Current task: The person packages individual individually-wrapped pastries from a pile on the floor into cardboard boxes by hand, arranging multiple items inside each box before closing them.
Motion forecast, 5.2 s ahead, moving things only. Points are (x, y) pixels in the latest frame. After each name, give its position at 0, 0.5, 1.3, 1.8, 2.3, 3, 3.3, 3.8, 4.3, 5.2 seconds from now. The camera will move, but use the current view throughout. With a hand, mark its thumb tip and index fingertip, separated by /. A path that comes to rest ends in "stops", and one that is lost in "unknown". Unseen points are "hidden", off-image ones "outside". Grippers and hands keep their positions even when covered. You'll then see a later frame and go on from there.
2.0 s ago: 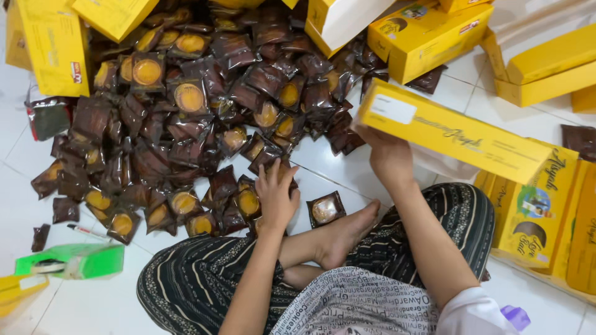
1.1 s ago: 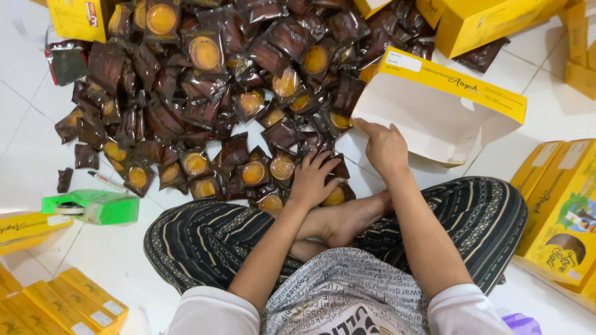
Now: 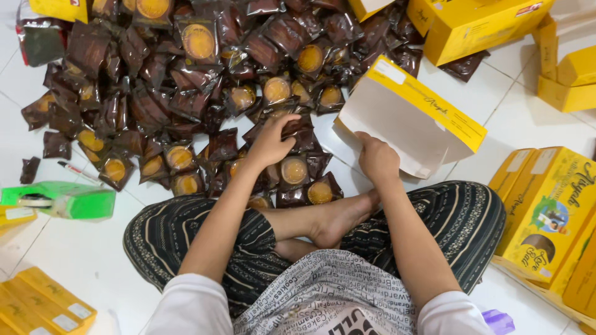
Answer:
yellow cardboard pastry box: (410, 119) (372, 128) stops
bunch of brown-wrapped pastries: hidden (310, 193) (331, 168) (340, 158) (369, 147) (351, 160) (360, 156) (335, 172) (351, 164) (357, 130)
left hand: (296, 147)/(301, 121) (281, 209)/(281, 157) (271, 198)/(270, 188) (299, 165)/(289, 178) (294, 170)/(285, 171) (306, 158)/(303, 134) (329, 165)/(324, 131) (314, 163)/(305, 150) (326, 132)/(323, 134) (294, 147)/(290, 146)
right hand: (370, 154)/(359, 141) (319, 193)/(332, 160) (353, 173)/(358, 155) (357, 162)/(373, 141) (388, 151)/(393, 141) (364, 163)/(373, 153) (374, 158)/(384, 147) (350, 175)/(346, 147) (360, 170)/(357, 156) (332, 141)/(350, 125)

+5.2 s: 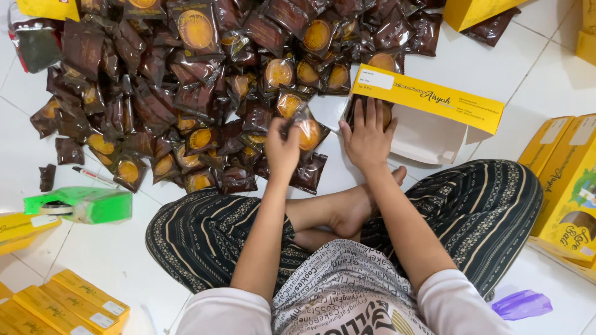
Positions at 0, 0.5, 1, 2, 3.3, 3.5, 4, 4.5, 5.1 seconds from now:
yellow cardboard pastry box: (424, 114) (424, 114) (424, 114) (400, 114) (393, 94) (393, 94) (393, 94) (393, 94) (369, 107)
bunch of brown-wrapped pastries: (370, 114) (337, 125) stops
bunch of brown-wrapped pastries: (305, 132) (348, 146) (354, 162) (394, 132) (351, 126) stops
bunch of brown-wrapped pastries: hidden hidden hidden hidden (331, 158) (339, 155) (347, 148) (391, 120) (398, 118)
left hand: (303, 135)/(298, 134) (310, 145)/(296, 135) (322, 184)/(304, 166) (346, 133)/(332, 130) (315, 156)/(311, 145) (325, 152)/(325, 151) (281, 141)/(265, 129) (325, 144)/(318, 125) (318, 147)/(305, 129)
right hand: (342, 125)/(360, 106) (358, 139)/(373, 129) (367, 155)/(385, 130) (397, 126)/(422, 115) (353, 169)/(342, 147) (339, 166)/(345, 153) (350, 163)/(353, 143) (390, 135)/(397, 116) (375, 126)/(391, 106)

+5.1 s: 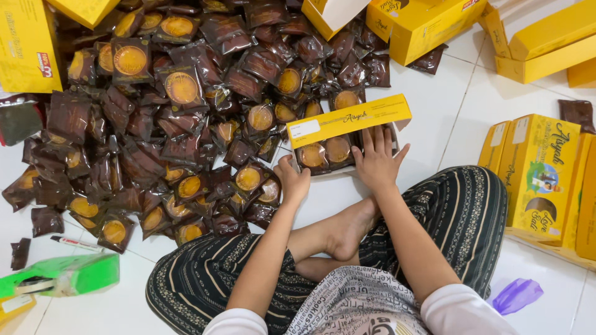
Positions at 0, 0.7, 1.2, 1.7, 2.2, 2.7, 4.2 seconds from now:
yellow cardboard pastry box: (347, 135) (342, 151) (338, 151) (533, 59) (593, 170) (571, 172) (571, 172)
yellow cardboard pastry box: (549, 33) (549, 33) (549, 33) (549, 33) (549, 33) (571, 5) (360, 153)
yellow cardboard pastry box: (545, 61) (545, 61) (545, 61) (545, 61) (545, 61) (575, 41) (318, 130)
left hand: (307, 178)/(292, 164) (310, 195)/(300, 167) (328, 183)/(322, 144) (311, 178)/(313, 165) (312, 180)/(314, 169) (328, 188)/(315, 171) (313, 184)/(297, 166)
right hand: (356, 151)/(366, 132) (391, 186)/(390, 152) (354, 179)/(338, 152) (475, 135)/(514, 104) (541, 195)/(560, 171) (520, 39)/(566, 60) (361, 216)/(377, 195)

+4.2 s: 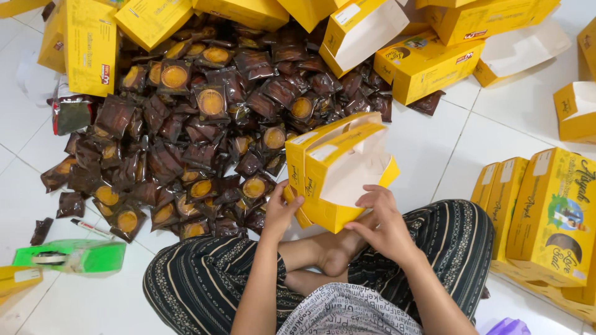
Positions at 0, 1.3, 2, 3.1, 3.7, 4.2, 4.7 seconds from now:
yellow cardboard pastry box: (354, 179) (434, 141) (393, 134) (359, 126) (380, 128) (383, 138) (383, 138)
yellow cardboard pastry box: (317, 154) (487, 118) stops
bunch of brown-wrapped pastries: hidden hidden (293, 180) (348, 173) (375, 157) (356, 150) (340, 151)
bunch of brown-wrapped pastries: hidden hidden hidden hidden hidden (325, 169) (371, 175)
left hand: (307, 201)/(296, 185) (368, 138)/(373, 106) (345, 207)/(345, 196) (315, 183)/(306, 162) (332, 162)/(321, 146) (321, 184)/(305, 163) (335, 220)/(324, 208)
right hand: (346, 232)/(362, 214) (402, 174)/(402, 155) (371, 178)/(363, 172) (350, 177)/(362, 163) (375, 161)/(387, 161) (343, 171)/(349, 156) (370, 176)/(379, 171)

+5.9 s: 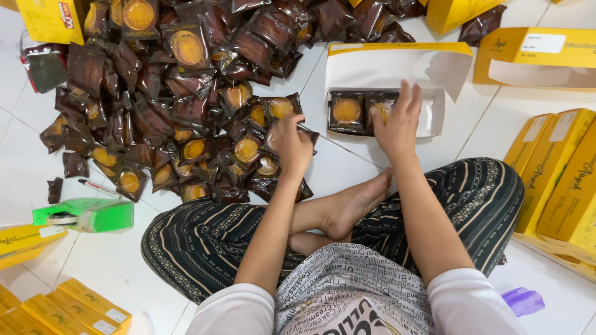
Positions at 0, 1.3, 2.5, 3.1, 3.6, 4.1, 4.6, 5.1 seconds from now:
yellow cardboard pastry box: (393, 89) (393, 89) (357, 97) (357, 117) (350, 138) (555, 48) outside (574, 180)
yellow cardboard pastry box: (538, 59) (538, 59) (538, 59) (538, 59) (538, 59) (538, 59) (538, 59) (520, 49)
bunch of brown-wrapped pastries: (382, 112) (361, 123) (361, 123) hidden hidden hidden hidden hidden
bunch of brown-wrapped pastries: (291, 140) (346, 148) (394, 113) hidden hidden hidden hidden hidden
left hand: (302, 139)/(303, 121) (322, 155)/(340, 173) (315, 137)/(300, 129) (300, 143)/(300, 112) (331, 163)/(323, 128) (323, 149)/(319, 122) (318, 146)/(322, 136) (304, 150)/(302, 138)
right hand: (375, 114)/(407, 85) (355, 146)/(355, 134) (373, 128)/(389, 106) (429, 123)/(422, 88) (369, 167)/(350, 136) (514, 148)/(583, 100) outside (499, 40)/(501, 47)

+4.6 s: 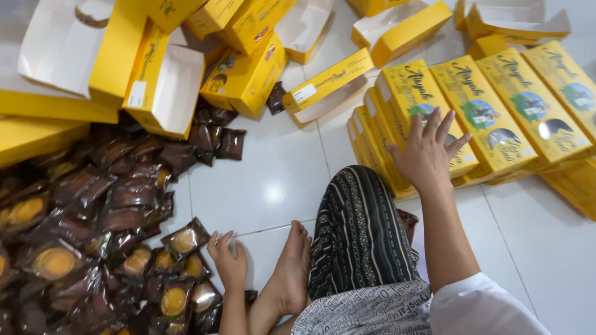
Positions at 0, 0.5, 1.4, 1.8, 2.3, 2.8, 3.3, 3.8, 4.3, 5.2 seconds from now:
yellow cardboard pastry box: (428, 119) (400, 143) stops
yellow cardboard pastry box: (328, 87) (306, 102) (224, 238) (260, 251) (244, 137) (267, 140) (256, 146) (256, 146) (256, 146) (262, 146)
bunch of brown-wrapped pastries: hidden hidden hidden hidden hidden (250, 262) (250, 262) (254, 239) (233, 237) (276, 177)
left hand: (238, 248)/(235, 238) (223, 263)/(216, 255) (240, 317)/(150, 263) (232, 270)/(216, 235) (132, 289)/(92, 306) (205, 269)/(176, 279) (265, 278)/(260, 277) (214, 280)/(210, 278) (189, 228)/(197, 224) (249, 190)/(248, 202)
right hand: (390, 148)/(418, 123) (284, 111)/(288, 113) (227, 256)/(216, 202) (229, 248)/(239, 206) (262, 198)/(248, 201) (270, 199)/(256, 183) (264, 203)/(252, 190) (269, 240)/(261, 225) (244, 235)/(242, 200) (279, 175)/(287, 167)

